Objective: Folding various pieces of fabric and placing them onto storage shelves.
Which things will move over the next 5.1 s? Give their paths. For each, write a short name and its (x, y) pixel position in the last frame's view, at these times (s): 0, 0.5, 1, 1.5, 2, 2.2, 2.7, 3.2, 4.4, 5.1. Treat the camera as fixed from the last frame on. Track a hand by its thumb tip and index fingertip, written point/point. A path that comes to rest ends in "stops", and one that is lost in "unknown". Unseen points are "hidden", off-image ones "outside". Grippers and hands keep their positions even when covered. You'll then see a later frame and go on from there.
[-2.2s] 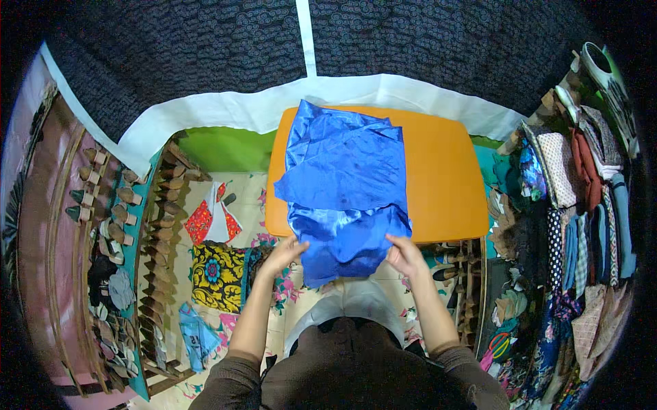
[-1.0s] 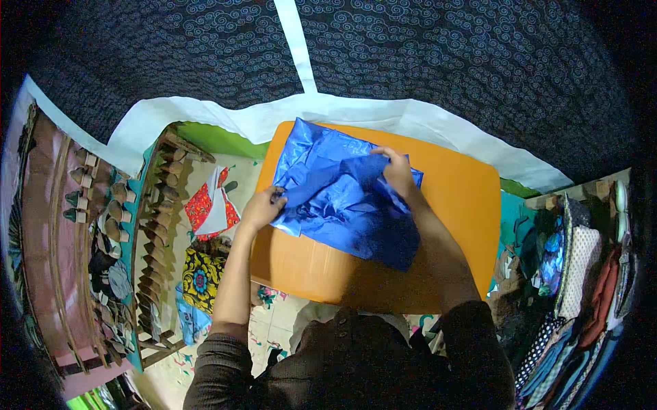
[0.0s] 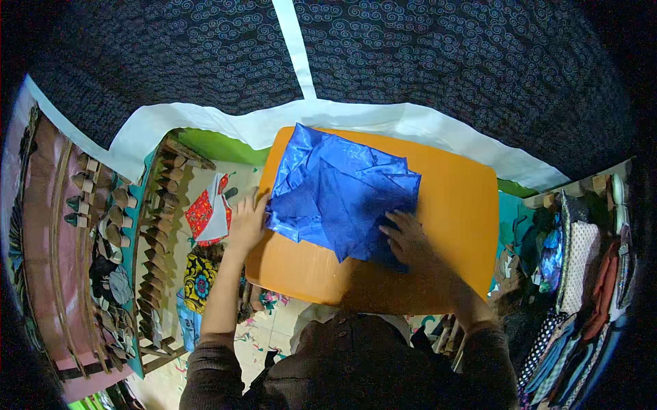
blue satin fabric: (345, 197) (348, 196) (337, 233) (334, 258) (336, 246) (329, 246) (340, 243) (338, 238) (335, 254) (338, 261)
left hand: (264, 220)/(267, 196) (282, 221)/(292, 203) (275, 266)/(285, 253) (260, 245)/(267, 228) (280, 216)/(275, 199) (321, 251)/(318, 230) unknown
right hand: (389, 241)/(383, 226) (367, 243)/(351, 230) (371, 283)/(354, 273) (396, 272)/(373, 253) (377, 220)/(372, 207) (343, 246)/(343, 226) (376, 241)/(375, 221) (401, 237)/(401, 225) (389, 235)/(374, 247) (386, 260)/(374, 271)

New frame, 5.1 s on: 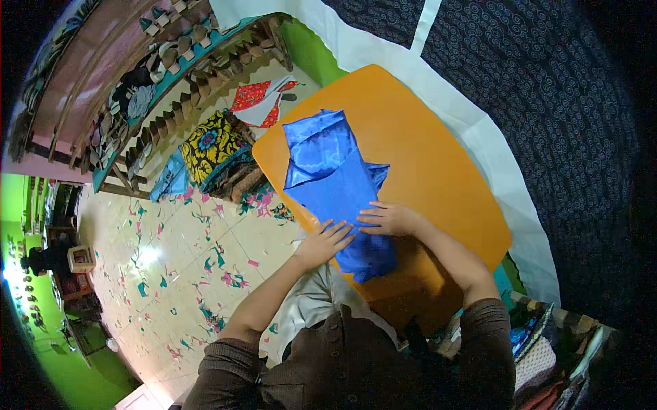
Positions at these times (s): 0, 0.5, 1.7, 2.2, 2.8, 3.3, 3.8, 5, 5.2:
blue satin fabric: (339, 195) (335, 206) (319, 173) (331, 182) (331, 177) (331, 188) (332, 187) (325, 392) outside
left hand: (337, 249)/(353, 233) (325, 255)/(333, 240) (310, 171)/(305, 146) (320, 170)/(326, 149) (295, 160)/(289, 155) (323, 173)/(318, 160) (325, 176)/(334, 165) (331, 375)/(342, 372) (307, 409)/outside
right hand: (377, 227)/(361, 228) (366, 251)/(353, 244) (339, 171)/(346, 153) (365, 217)/(388, 218) (387, 208)/(396, 205) (363, 210)/(361, 208) (339, 196)/(362, 193) (309, 394)/(319, 398) outside

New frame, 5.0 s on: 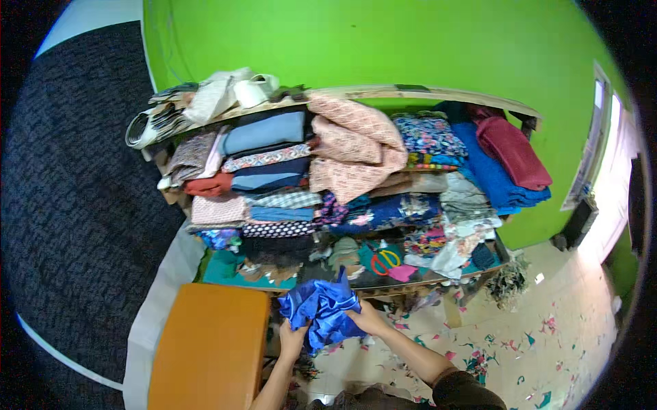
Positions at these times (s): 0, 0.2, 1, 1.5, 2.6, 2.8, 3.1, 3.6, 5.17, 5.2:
blue satin fabric: (322, 310) (365, 290) (443, 154) (435, 139) (417, 122) stops
maroon satin fabric: (511, 151) (511, 151) (511, 151) (511, 151) (511, 151) (511, 151) (511, 151) (511, 151) (521, 138) (523, 138)
left hand: (309, 321)/(303, 317) (350, 299)/(346, 292) (427, 154)/(416, 144) (422, 130)/(414, 126) (414, 134)/(412, 120) (420, 141)/(416, 125) (449, 179)/(445, 161) (482, 210)/(479, 207) (496, 143)/(482, 134) (496, 141)/(484, 128)
right hand: (343, 311)/(342, 301) (386, 291)/(390, 277) (461, 151)/(460, 142) (451, 124)/(447, 125) (431, 129)/(429, 119) (438, 143)/(436, 131) (459, 183)/(454, 166) (501, 209)/(502, 190) (535, 129)/(541, 118) (535, 128)/(541, 117)

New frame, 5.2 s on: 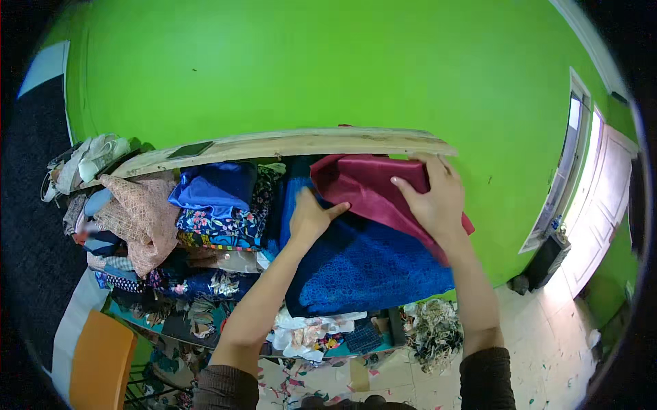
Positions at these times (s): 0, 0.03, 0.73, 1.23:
maroon satin fabric: (388, 195) (389, 195) (395, 200) (386, 235)
left hand: (340, 206)/(322, 192) (339, 204)/(319, 185) (353, 210)/(335, 160) (329, 215)/(322, 200)
right hand: (396, 182)/(413, 158) (397, 180)/(414, 156) (399, 224)/(411, 216) (364, 314)/(376, 272)

